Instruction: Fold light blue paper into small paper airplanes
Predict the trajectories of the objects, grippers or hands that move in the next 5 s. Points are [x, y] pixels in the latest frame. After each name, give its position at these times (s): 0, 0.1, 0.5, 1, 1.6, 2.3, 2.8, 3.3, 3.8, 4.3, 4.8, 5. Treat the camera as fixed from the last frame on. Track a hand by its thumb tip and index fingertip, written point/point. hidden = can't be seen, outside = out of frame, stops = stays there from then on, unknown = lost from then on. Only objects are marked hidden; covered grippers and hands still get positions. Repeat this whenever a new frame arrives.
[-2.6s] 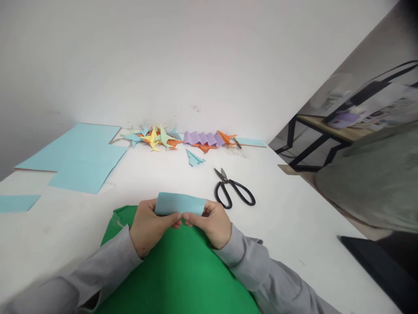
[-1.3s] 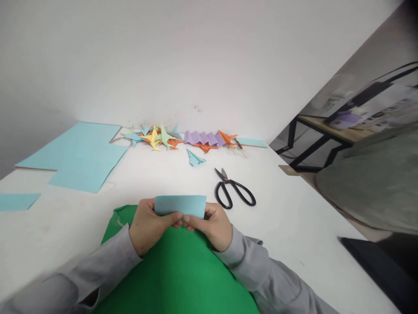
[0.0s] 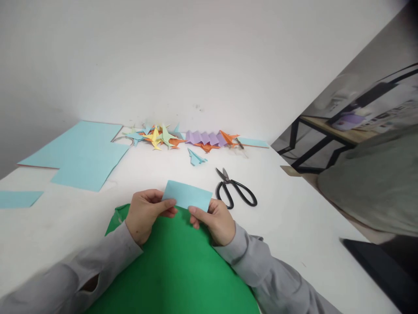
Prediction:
small light blue folded paper: [187, 196] [189, 194] [188, 191] [181, 191] [182, 196] [183, 193] [183, 195] [192, 197] [189, 200] [187, 197] [186, 201] [186, 195]
left hand: [177, 200]/[171, 201] [175, 196]/[167, 197] [169, 190]/[164, 189] [183, 204]/[178, 208] [162, 182]/[162, 191] [179, 197]/[175, 208] [162, 185]/[162, 196] [187, 218]/[185, 228] [189, 222]/[185, 235] [184, 215]/[181, 223] [175, 213]/[172, 219] [176, 201]/[173, 209]
right hand: [188, 208]/[193, 219] [189, 207]/[194, 217] [190, 204]/[201, 214] [186, 208]/[193, 223] [182, 218]/[193, 231] [183, 214]/[190, 231] [184, 216]/[191, 230] [196, 200]/[200, 211] [196, 196]/[202, 212] [212, 184]/[211, 210] [206, 190]/[198, 199] [196, 198]/[192, 205]

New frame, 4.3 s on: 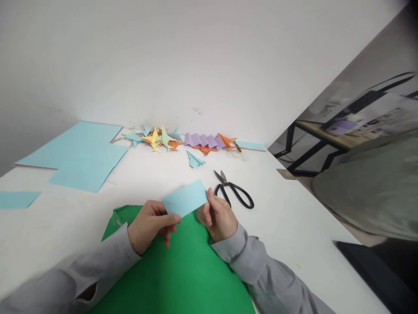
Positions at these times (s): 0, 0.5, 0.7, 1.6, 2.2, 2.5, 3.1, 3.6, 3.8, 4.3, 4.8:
small light blue folded paper: [185, 199] [184, 203] [184, 197] [180, 209] [184, 211] [181, 212] [183, 216] [185, 210] [175, 215] [182, 221] [173, 220]
left hand: [182, 217]/[179, 225] [174, 215]/[170, 221] [175, 203]/[172, 211] [175, 198]/[175, 196] [184, 201]/[179, 208] [181, 202]/[178, 204] [183, 207]/[180, 205] [179, 204]/[179, 211] [177, 200]/[180, 205] [184, 210]/[185, 211] [177, 203]/[183, 202]
right hand: [210, 186]/[209, 213] [204, 192]/[196, 201] [194, 200]/[190, 207] [181, 221]/[172, 199] [195, 212]/[183, 208] [188, 215]/[181, 210] [188, 216]/[177, 216] [195, 204]/[185, 210] [197, 204]/[186, 203] [189, 212]/[188, 216] [194, 207]/[195, 213]

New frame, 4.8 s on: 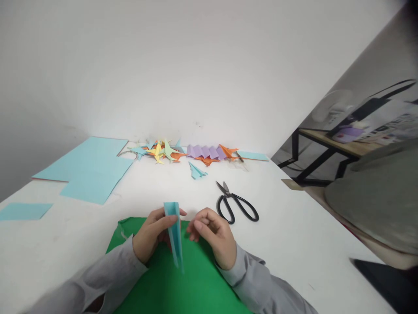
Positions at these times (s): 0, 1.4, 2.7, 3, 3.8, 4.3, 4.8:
small light blue folded paper: [174, 232] [189, 213] [180, 219] [181, 212] [185, 219] [190, 212] [188, 226]
left hand: [179, 215]/[185, 214] [175, 207]/[177, 209] [168, 207]/[170, 204] [171, 202]/[168, 203] [175, 206]/[175, 207] [176, 221]/[181, 212] [185, 224]/[182, 225]
right hand: [195, 219]/[196, 225] [200, 206]/[197, 217] [202, 208]/[191, 214] [205, 207]/[195, 203] [195, 217]/[191, 212] [195, 215]/[193, 207] [192, 219]/[191, 226]

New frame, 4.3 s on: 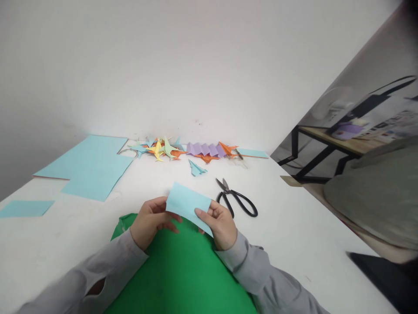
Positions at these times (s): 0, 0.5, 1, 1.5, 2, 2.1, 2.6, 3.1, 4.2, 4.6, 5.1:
small light blue folded paper: [189, 208] [188, 222] [189, 217] [189, 219] [192, 219] [189, 215] [188, 217] [190, 221] [188, 223] [190, 226] [190, 229]
left hand: [176, 216]/[181, 207] [185, 219]/[182, 221] [184, 216]/[186, 215] [183, 215]/[186, 216] [189, 229]/[191, 211] [190, 226]/[189, 218] [187, 216]/[184, 227] [189, 224]/[189, 224] [187, 218]/[189, 222] [187, 219]/[188, 223] [187, 222]/[186, 227]
right hand: [195, 210]/[193, 203] [191, 214]/[190, 222] [191, 214]/[192, 215] [191, 216]/[189, 214] [192, 216]/[188, 217] [190, 219]/[187, 224] [188, 218]/[191, 225] [188, 216]/[191, 222] [190, 215]/[189, 211] [189, 217]/[194, 218] [188, 219]/[189, 217]

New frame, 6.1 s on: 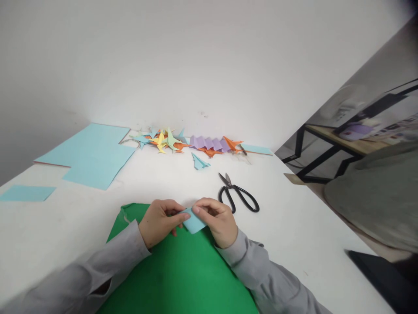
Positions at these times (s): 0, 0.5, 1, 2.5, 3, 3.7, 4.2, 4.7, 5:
small light blue folded paper: [194, 220] [193, 217] [195, 215] [195, 223] [194, 219] [186, 202] [191, 209] [185, 221] [185, 226]
left hand: [192, 215]/[189, 218] [191, 216]/[180, 217] [194, 214]/[187, 224] [192, 220]/[180, 232] [191, 213]/[176, 225] [189, 194]/[186, 202] [188, 200]/[170, 214] [189, 202]/[177, 211] [192, 206]/[180, 215]
right hand: [193, 208]/[193, 210] [196, 205]/[196, 207] [199, 202]/[200, 203] [193, 206]/[194, 216] [194, 202]/[194, 211] [191, 191]/[191, 202] [194, 197]/[195, 206] [188, 208]/[189, 215] [186, 212]/[191, 220]

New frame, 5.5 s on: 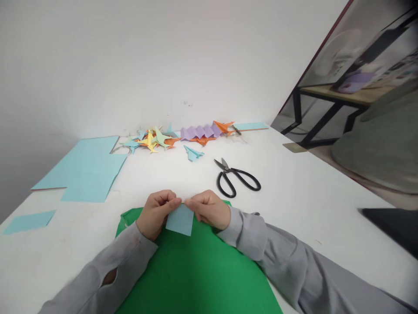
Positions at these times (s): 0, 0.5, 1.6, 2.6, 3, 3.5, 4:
small light blue folded paper: [180, 220] [184, 225] [186, 217] [192, 218] [183, 203] [182, 196] [179, 210]
left hand: [182, 198]/[170, 209] [186, 203]/[177, 214] [186, 206]/[172, 216] [187, 203]/[169, 218] [187, 209]/[181, 216] [188, 207]/[181, 223] [184, 199]/[179, 210]
right hand: [184, 198]/[199, 219] [184, 205]/[198, 221] [186, 204]/[198, 217] [186, 197]/[199, 211] [188, 191]/[192, 205] [187, 192]/[192, 198] [181, 204]/[187, 208]

